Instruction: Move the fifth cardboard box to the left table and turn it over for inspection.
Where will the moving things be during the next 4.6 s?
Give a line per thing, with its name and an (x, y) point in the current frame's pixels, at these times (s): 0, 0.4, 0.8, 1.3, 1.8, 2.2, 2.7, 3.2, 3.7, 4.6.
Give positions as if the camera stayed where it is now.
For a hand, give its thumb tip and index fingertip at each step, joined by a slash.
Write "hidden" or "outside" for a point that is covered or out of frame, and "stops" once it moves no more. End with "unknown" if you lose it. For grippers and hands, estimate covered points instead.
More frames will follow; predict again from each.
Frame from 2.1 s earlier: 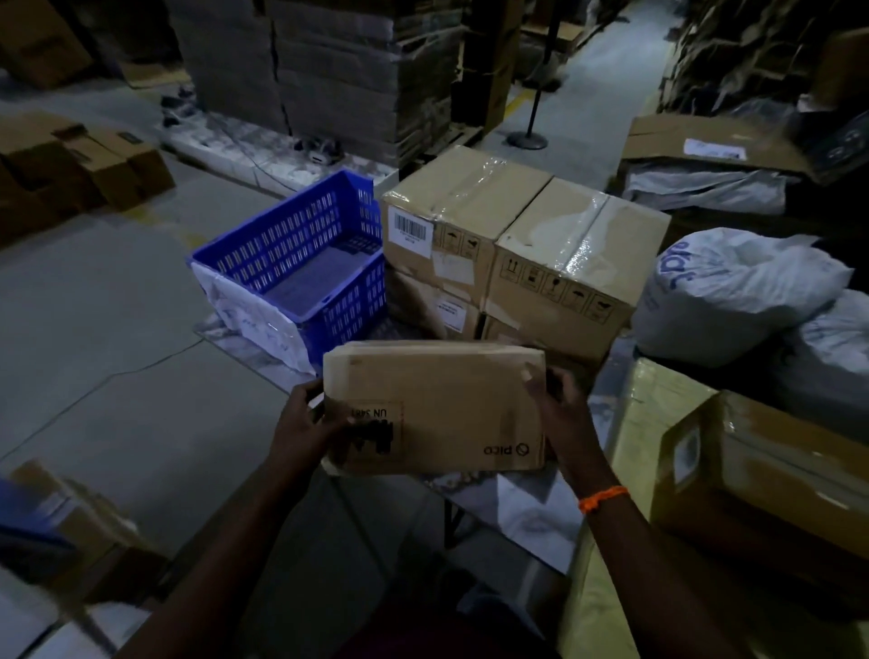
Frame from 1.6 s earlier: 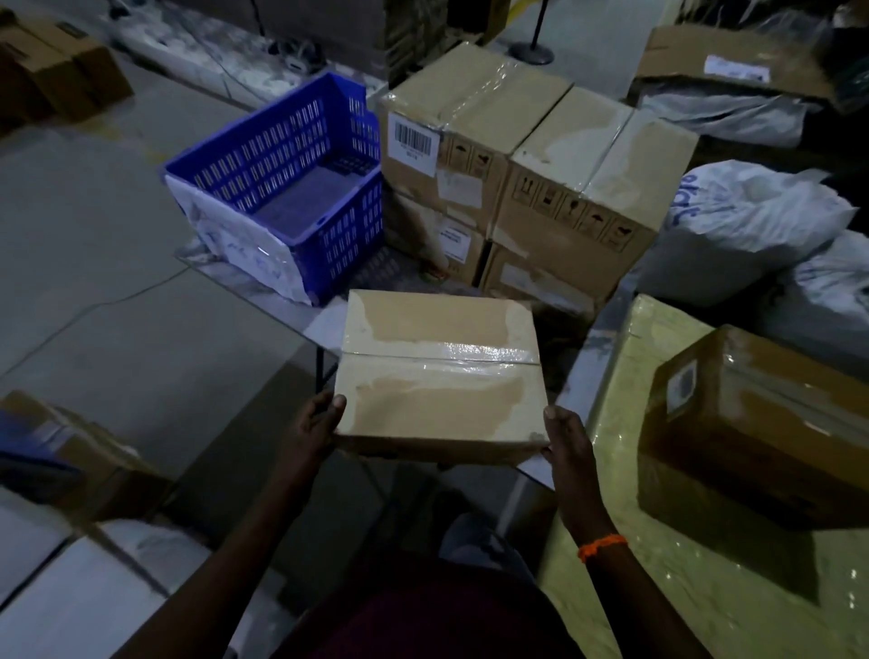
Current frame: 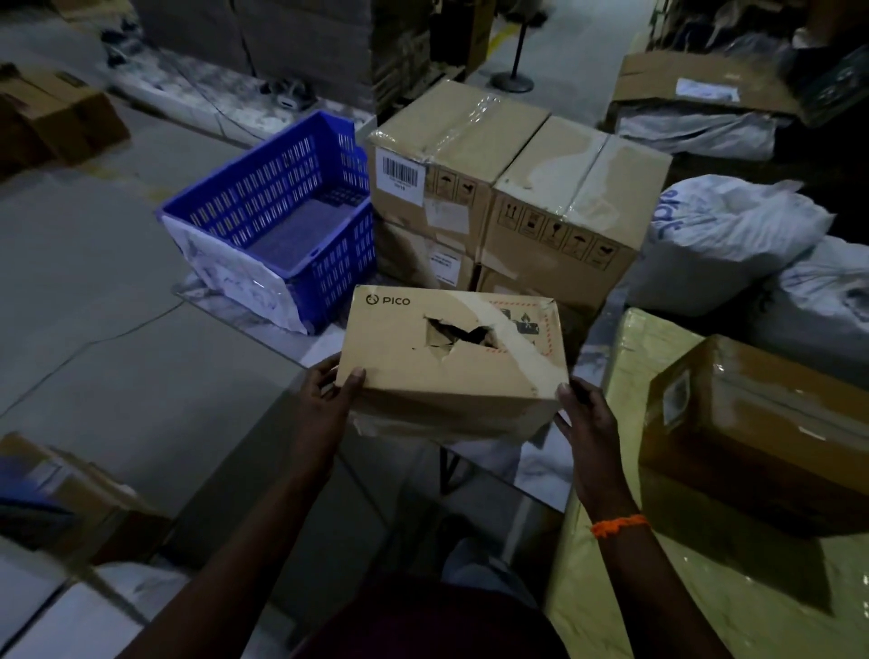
light tan PICO cardboard box with a torn hole: (454, 360) (451, 353) (430, 336) (441, 336) (409, 370) (430, 362) (454, 385) (468, 390) (430, 349) (329, 223)
left hand: (358, 367)/(342, 353) (374, 370)/(355, 336) (426, 386)/(435, 325) (404, 330)/(389, 308) (303, 383)/(297, 369) (386, 316)/(370, 285) (385, 384)/(393, 376) (377, 385)/(383, 370) (306, 331)/(336, 339) (220, 194)/(219, 197)
right hand: (563, 391)/(563, 380) (557, 378)/(557, 364) (548, 362)/(548, 344) (505, 363)/(503, 333) (441, 394)/(437, 374) (502, 400)/(511, 394) (478, 347)/(502, 310) (408, 386)/(446, 324) (492, 384)/(511, 310) (433, 325)/(467, 265)

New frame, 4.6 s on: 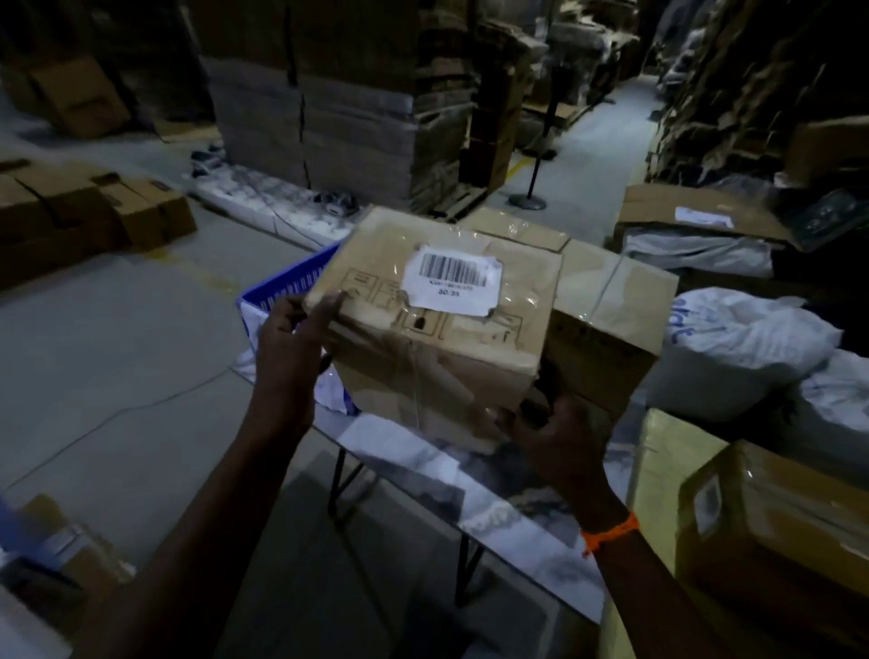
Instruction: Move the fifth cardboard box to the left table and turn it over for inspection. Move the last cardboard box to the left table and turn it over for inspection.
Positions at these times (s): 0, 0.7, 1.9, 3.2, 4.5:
light tan PICO cardboard box with a torn hole: (432, 326) (322, 203) (374, 224) (390, 246) (390, 246)
orange-brown cardboard box with hazard labels: (781, 543) (781, 543) (781, 543) (781, 543) outside
left hand: (334, 297)/(331, 299) (242, 161)/(236, 166) (339, 206)/(335, 211) (353, 382)/(345, 356) (760, 553)/(759, 527)
right hand: (487, 409)/(513, 360) (360, 285)/(404, 234) (396, 270)/(425, 268) (370, 375)/(387, 348) (859, 570)/outside

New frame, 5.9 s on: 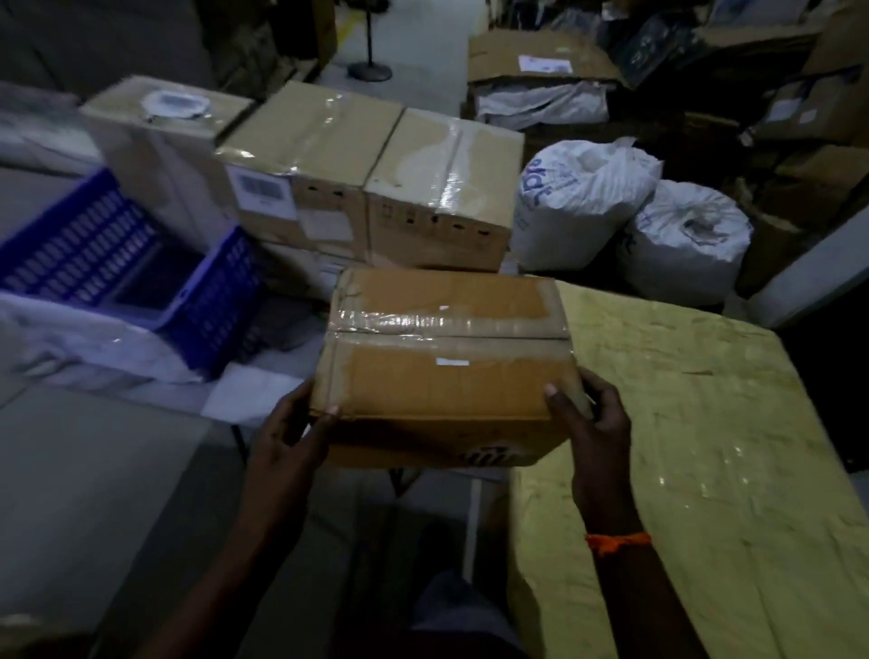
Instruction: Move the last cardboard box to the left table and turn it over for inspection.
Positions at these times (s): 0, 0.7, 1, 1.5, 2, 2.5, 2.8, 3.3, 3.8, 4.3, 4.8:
orange-brown cardboard box with hazard labels: (445, 367) (374, 391) (383, 390) (346, 445) (328, 418) (330, 348) (342, 346) (326, 344) (327, 378) (333, 407) (332, 407)
left hand: (336, 407)/(324, 373) (262, 431)/(250, 430) (316, 359)/(295, 324) (276, 420)/(265, 429) (180, 370)/(214, 371) (226, 353)/(244, 351) (246, 339)/(238, 340) (239, 334)/(227, 317) (253, 456)/(215, 415) (246, 471)/(257, 480) (228, 398)/(213, 388)
right hand: (549, 390)/(573, 370) (448, 375)/(466, 332) (455, 381)/(499, 370) (393, 418)/(414, 388) (373, 343)/(377, 322) (431, 328)/(413, 332) (425, 307)/(414, 318) (384, 277)/(375, 272) (406, 304)/(377, 315) (405, 388)/(399, 393) (381, 345)/(380, 341)

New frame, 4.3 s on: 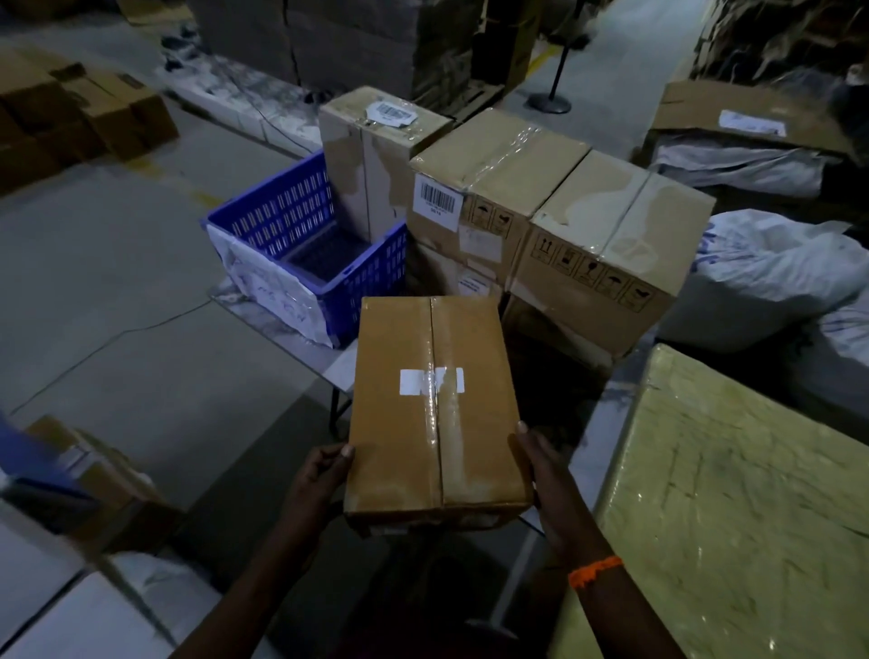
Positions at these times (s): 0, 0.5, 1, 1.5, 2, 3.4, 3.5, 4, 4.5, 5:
orange-brown cardboard box with hazard labels: (434, 412) (434, 409) (457, 394) (475, 358) (502, 363) (473, 411) (476, 414) (481, 417) (479, 387) (481, 408)
left hand: (358, 443)/(359, 452) (359, 373)/(348, 359) (397, 365)/(379, 326) (353, 309)/(387, 338) (414, 357)/(410, 349) (352, 407)/(375, 408) (357, 407)/(383, 407) (401, 356)/(405, 343) (345, 411)/(356, 387) (377, 381)/(370, 361)
right hand: (519, 424)/(504, 423) (502, 372)/(500, 367) (513, 334)/(531, 312) (591, 346)/(566, 329) (596, 407)/(592, 378) (573, 400)/(586, 381) (574, 407)/(590, 390) (562, 362)/(553, 375) (619, 419)/(609, 405) (588, 416)/(593, 405)

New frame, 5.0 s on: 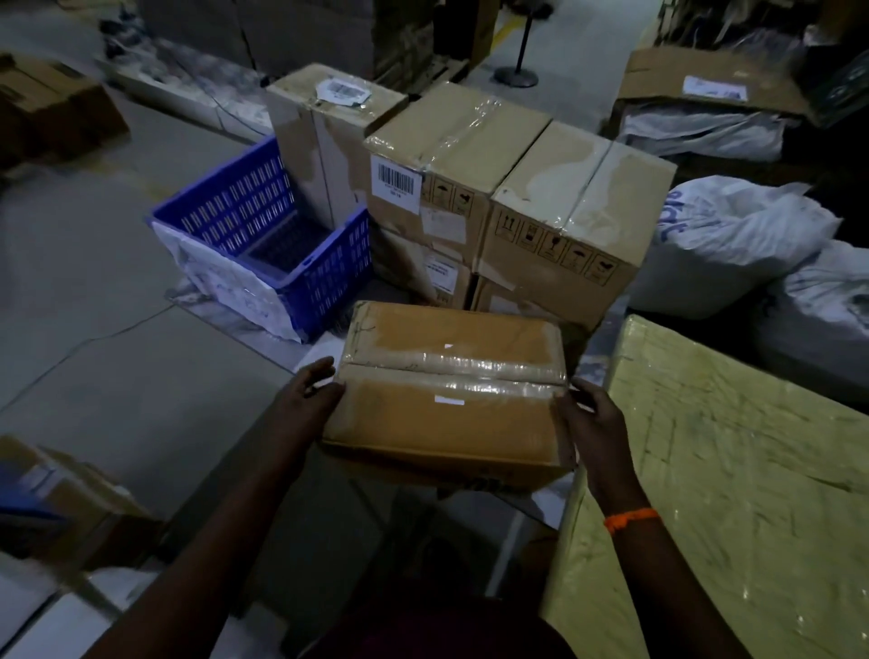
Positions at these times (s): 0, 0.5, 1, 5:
orange-brown cardboard box with hazard labels: (451, 394) (443, 393) (444, 386) (226, 125)
left hand: (340, 375)/(333, 355) (352, 348)/(340, 317) (322, 393)/(332, 394) (150, 55)/(172, 52)
right hand: (558, 393)/(563, 382) (556, 341)/(551, 337) (539, 419)/(557, 404) unknown

